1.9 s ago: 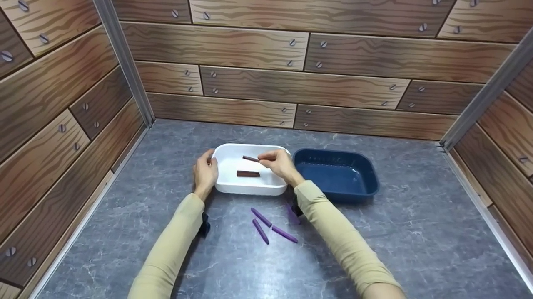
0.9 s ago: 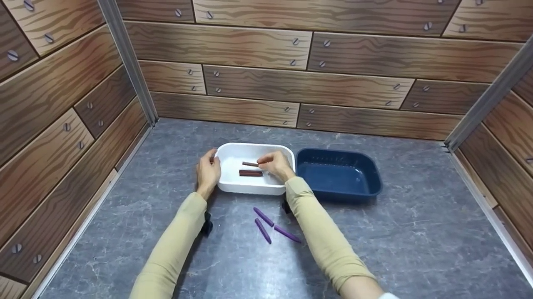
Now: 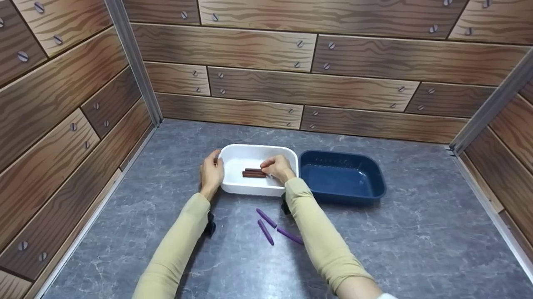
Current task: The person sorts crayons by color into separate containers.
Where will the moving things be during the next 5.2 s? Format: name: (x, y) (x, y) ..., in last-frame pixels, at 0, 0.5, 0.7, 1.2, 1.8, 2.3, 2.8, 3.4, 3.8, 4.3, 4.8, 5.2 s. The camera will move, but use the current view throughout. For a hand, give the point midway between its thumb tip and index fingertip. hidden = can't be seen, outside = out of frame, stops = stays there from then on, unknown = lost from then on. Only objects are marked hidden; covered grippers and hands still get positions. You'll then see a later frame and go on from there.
left hand: (229, 158) (229, 158) (229, 158) (229, 159) (229, 160) (230, 159) (230, 158) (236, 155) (249, 163) (264, 182) (270, 206) (270, 211)
right hand: (271, 173) (271, 172) (270, 170) (274, 169) (306, 170) (355, 167) (382, 169) (385, 173) stops

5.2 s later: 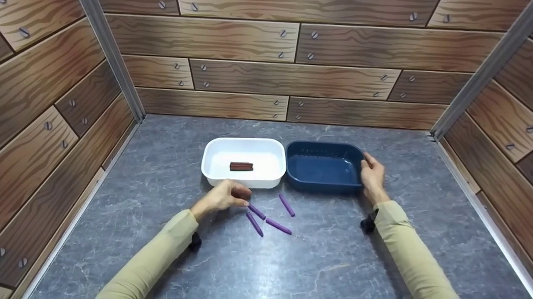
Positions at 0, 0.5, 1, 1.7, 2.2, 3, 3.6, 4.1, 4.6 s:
purple crayon: (256, 212) (256, 211) (256, 211) (257, 211) (257, 209) (269, 200) (289, 195) (306, 182) (320, 170)
left hand: (259, 203) (259, 206) (258, 209) (257, 210) (259, 208) (268, 202) (288, 197) (304, 186) (317, 174)

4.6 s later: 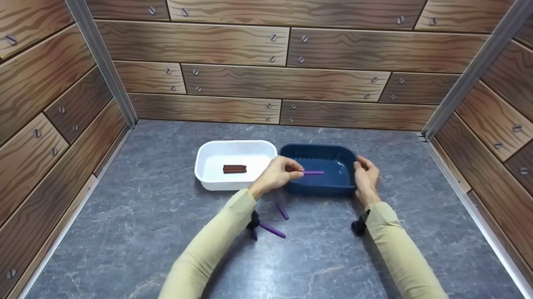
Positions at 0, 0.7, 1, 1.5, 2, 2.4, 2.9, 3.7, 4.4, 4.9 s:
purple crayon: (312, 173) (327, 165) (328, 167) (318, 175) stops
left hand: (310, 177) (325, 169) (326, 172) (319, 178) (317, 180) (318, 179) (323, 170) (312, 176) (295, 192) (288, 204)

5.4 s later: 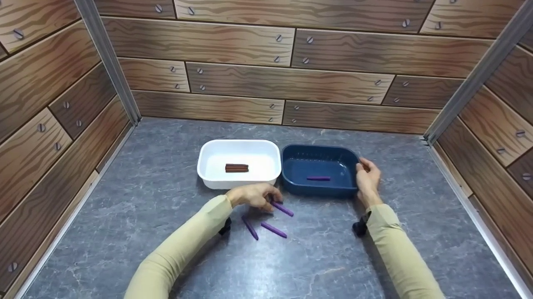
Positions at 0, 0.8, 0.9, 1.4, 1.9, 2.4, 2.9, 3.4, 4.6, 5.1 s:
purple crayon: (283, 208) (285, 211) (286, 211) (289, 207) (296, 204) (304, 195) (310, 181) (314, 171) (324, 163) (322, 169)
left hand: (285, 210) (284, 211) (285, 211) (288, 208) (295, 206) (302, 198) (308, 185) (312, 176) (323, 169) (321, 174)

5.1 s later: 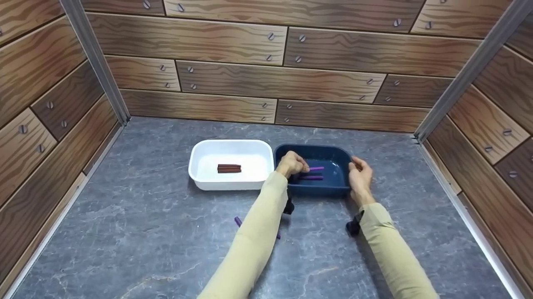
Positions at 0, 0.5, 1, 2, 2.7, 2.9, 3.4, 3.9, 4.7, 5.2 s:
left hand: (314, 173) (314, 176) (314, 176) (317, 165) (305, 164) (300, 167) (293, 173) (286, 184) (277, 214) (274, 224)

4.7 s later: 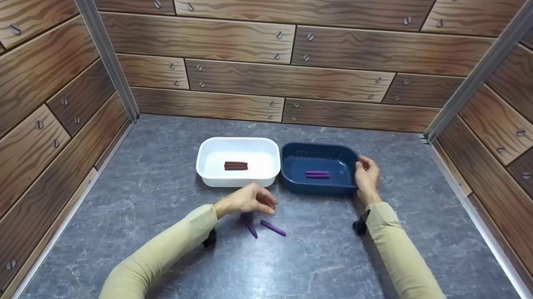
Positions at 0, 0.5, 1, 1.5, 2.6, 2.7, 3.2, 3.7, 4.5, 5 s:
purple crayon: (273, 228) (273, 228) (276, 228) (275, 229) (275, 227) (275, 226) (281, 213) (292, 196) (307, 175) (316, 164)
left hand: (283, 212) (279, 222) (279, 228) (277, 228) (276, 226) (276, 225) (281, 215) (290, 199) (306, 178) (315, 169)

